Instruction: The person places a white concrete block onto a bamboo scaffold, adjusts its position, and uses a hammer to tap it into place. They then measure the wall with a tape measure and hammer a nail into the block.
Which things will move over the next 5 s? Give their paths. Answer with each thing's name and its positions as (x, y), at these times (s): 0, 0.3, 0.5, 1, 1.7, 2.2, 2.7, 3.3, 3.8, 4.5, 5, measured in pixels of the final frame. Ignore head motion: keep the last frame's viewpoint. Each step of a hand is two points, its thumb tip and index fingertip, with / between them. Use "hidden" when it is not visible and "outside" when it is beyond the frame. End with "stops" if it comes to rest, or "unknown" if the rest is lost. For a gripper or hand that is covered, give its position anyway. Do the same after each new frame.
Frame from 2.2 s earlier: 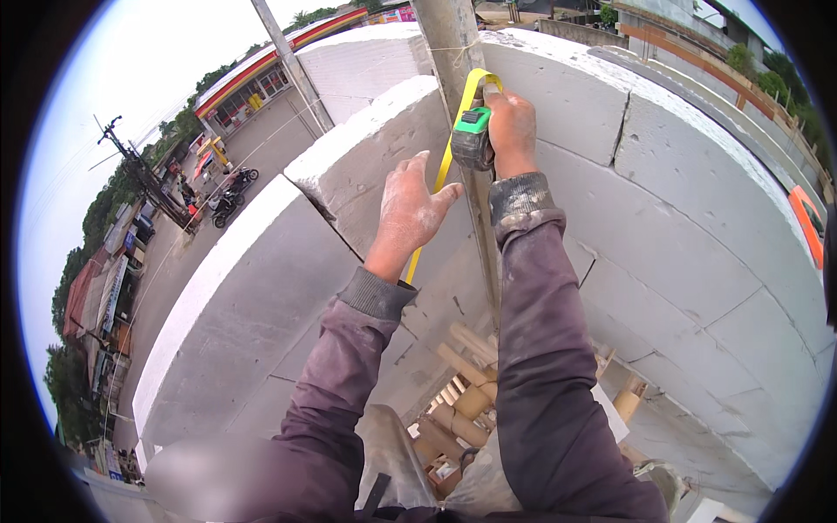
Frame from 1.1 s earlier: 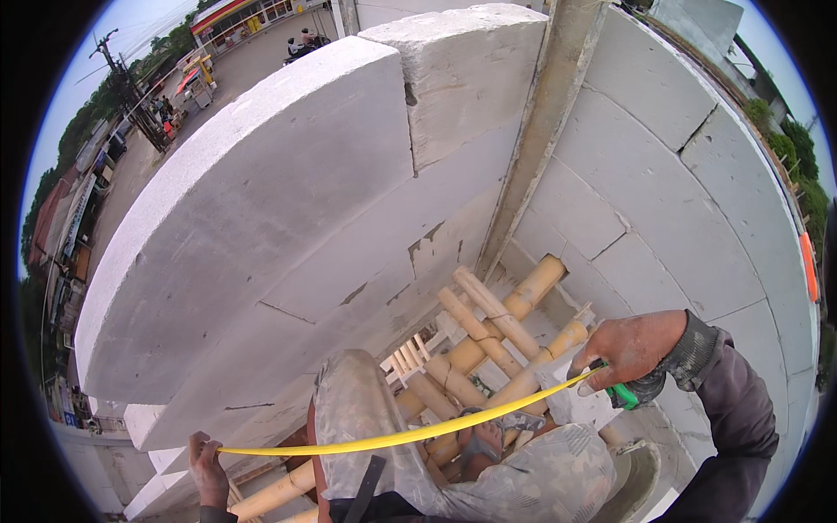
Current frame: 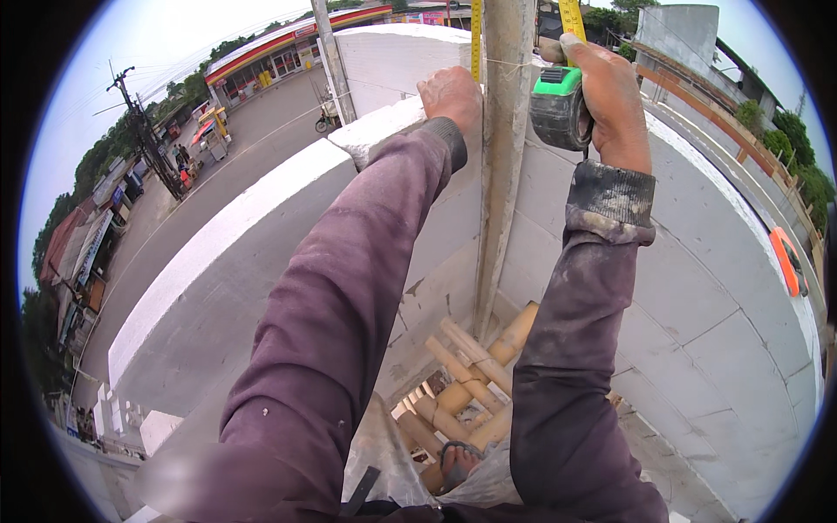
green and black tape measure: (560, 107) (546, 113) (534, 114) (537, 122) (565, 144) (512, 150) (508, 154) (507, 153) (502, 135) (263, 217) (364, 179)
left hand: (472, 89)/(464, 92) (466, 92)/(455, 94) (467, 92)/(453, 92) (467, 92)/(455, 93) (536, 120)/(530, 113) (462, 46)/(466, 52) (467, 44)/(472, 50) (473, 49)/(476, 55) (492, 114)/(478, 113) (130, 142)/(139, 105) unknown
right hand: (566, 38)/(546, 47) (556, 67)/(549, 71) (549, 68)/(532, 74) (548, 72)/(531, 82) (568, 86)/(560, 85) (519, 109)/(510, 109) (513, 116)/(504, 114) (512, 115)/(505, 116) (504, 85)/(494, 85) (208, 154)/(223, 143) (311, 161)/(306, 112)

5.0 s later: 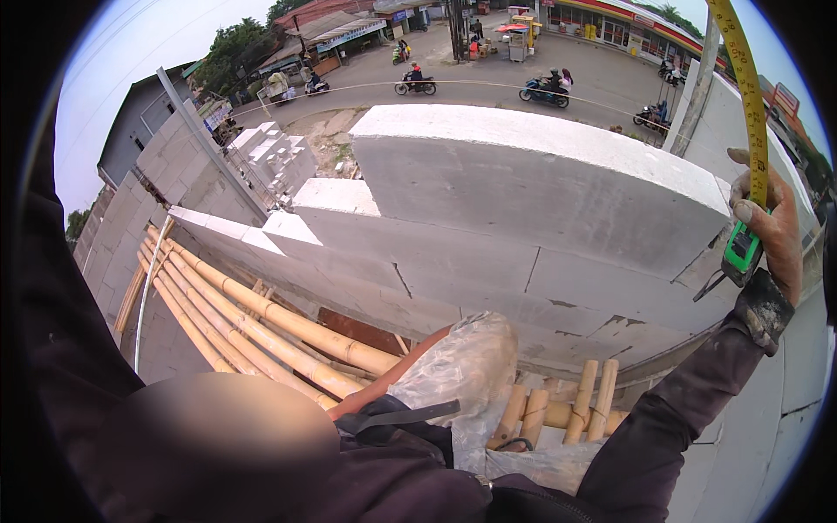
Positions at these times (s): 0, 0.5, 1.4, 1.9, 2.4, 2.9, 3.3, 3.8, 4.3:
green and black tape measure: (743, 252) hidden (799, 336) (791, 329) (793, 328) (788, 338) (774, 308) stops

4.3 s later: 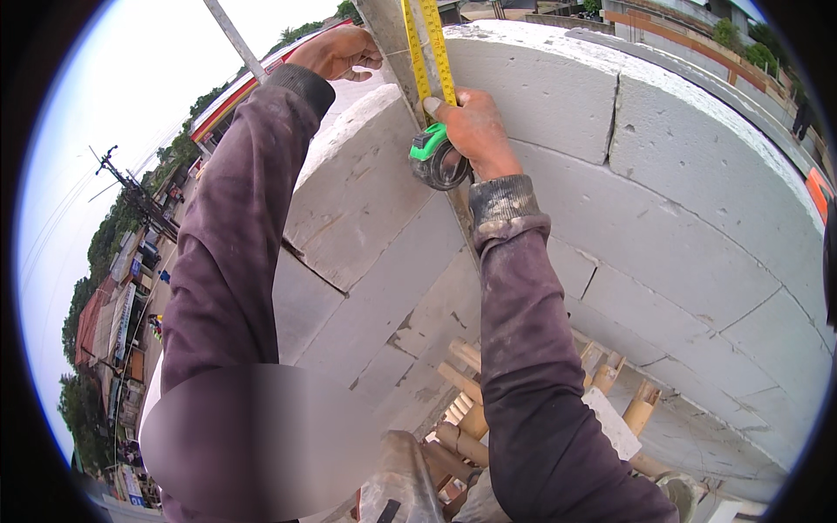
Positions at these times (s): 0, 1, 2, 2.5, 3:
green and black tape measure: (438, 158) (435, 145) (451, 134) (351, 167) (145, 355)
left hand: (381, 42)/(389, 50) (406, 104)/(408, 99) (391, 98)/(385, 104) (224, 254)/(218, 249) (144, 455)/(144, 454)
right hand: (429, 101)/(430, 105) (411, 84)/(425, 95) (427, 69)/(439, 75) unknown

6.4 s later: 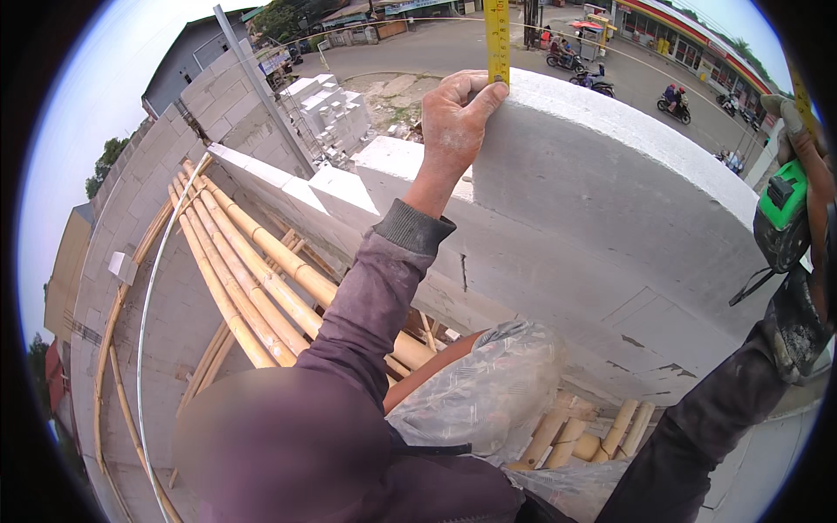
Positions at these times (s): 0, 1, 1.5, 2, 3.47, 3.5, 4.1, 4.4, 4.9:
left hand: (503, 90)/(504, 91) (503, 90)/(502, 93) (502, 83)/(495, 75) unknown

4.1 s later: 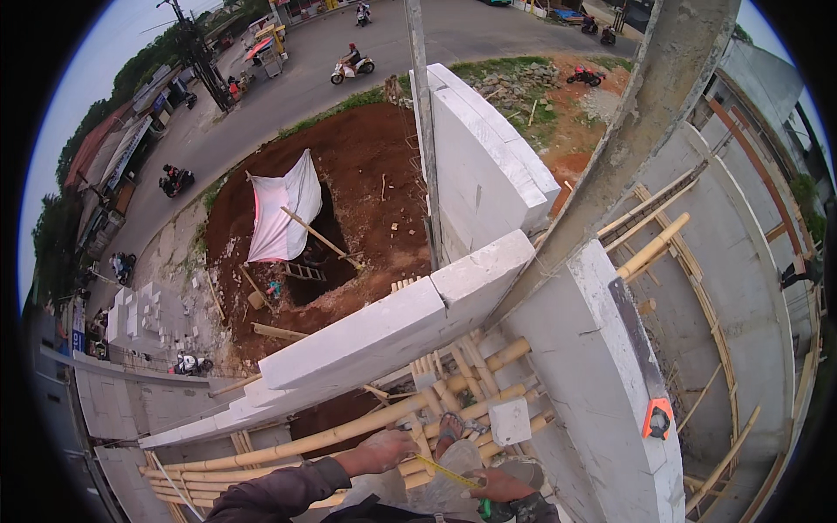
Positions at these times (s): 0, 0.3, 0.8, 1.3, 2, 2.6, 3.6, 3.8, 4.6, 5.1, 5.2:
green and black tape measure: (496, 511) (463, 473) (434, 459) (353, 480) (320, 501) outside outside outside outside outside outside
hammer with wooden handle: hidden hidden hidden (467, 450) (506, 435) (422, 365) (268, 399) (239, 403) (193, 426) (160, 437) (149, 440)
left hand: (410, 459)/(422, 451) (449, 445)/(459, 438) (428, 439)/(444, 446) (359, 479)/(358, 472) (324, 496)/(330, 490) outside outside outside outside outside outside
right hand: (468, 494)/(470, 474) (457, 437)/(463, 423) (541, 451)/(544, 454) (471, 465)/(478, 466) (504, 452)/(514, 449) (424, 389)/(431, 379) (266, 420)/(273, 406) (238, 421)/(241, 409) (191, 439)/(191, 429) (157, 448)/(158, 439) (144, 447)/(146, 442)

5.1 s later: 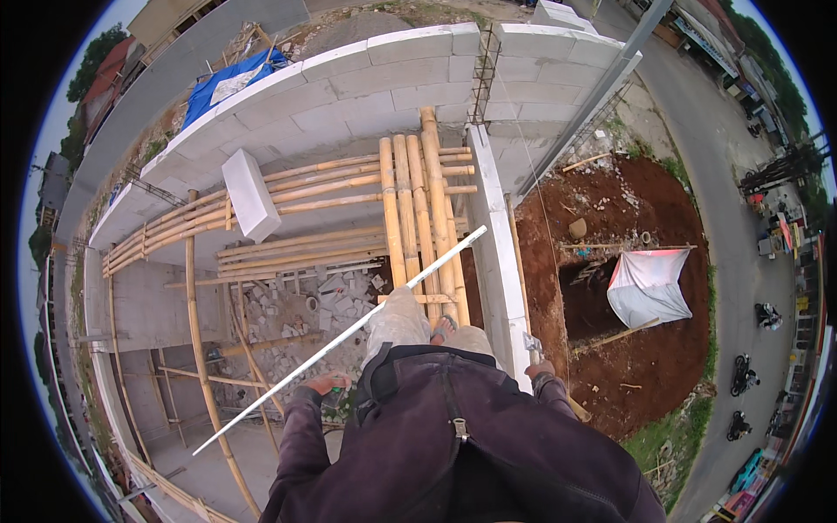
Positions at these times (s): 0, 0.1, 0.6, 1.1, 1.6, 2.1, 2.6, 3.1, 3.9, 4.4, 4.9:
green and black tape measure: (337, 384) (334, 379) (329, 204) (374, 67) (409, 40) stops
hammer with wooden handle: (534, 350) (534, 326) (512, 258) (504, 193) (481, 171) (452, 116) (502, 59) (500, 50) (493, 50) (497, 52) (500, 49)
left hand: (347, 383)/(350, 381) (344, 370)/(347, 369) (339, 207)/(329, 199) (379, 78)/(373, 63) (411, 52)/(412, 35) (410, 55)/(414, 40) (475, 53)/(476, 59) stops
right hand: (525, 371)/(535, 366) (532, 342)/(536, 340) (503, 265)/(511, 269) (492, 194)/(498, 197) (466, 163)/(472, 170) (444, 105)/(450, 112) (488, 44)/(493, 47) stops

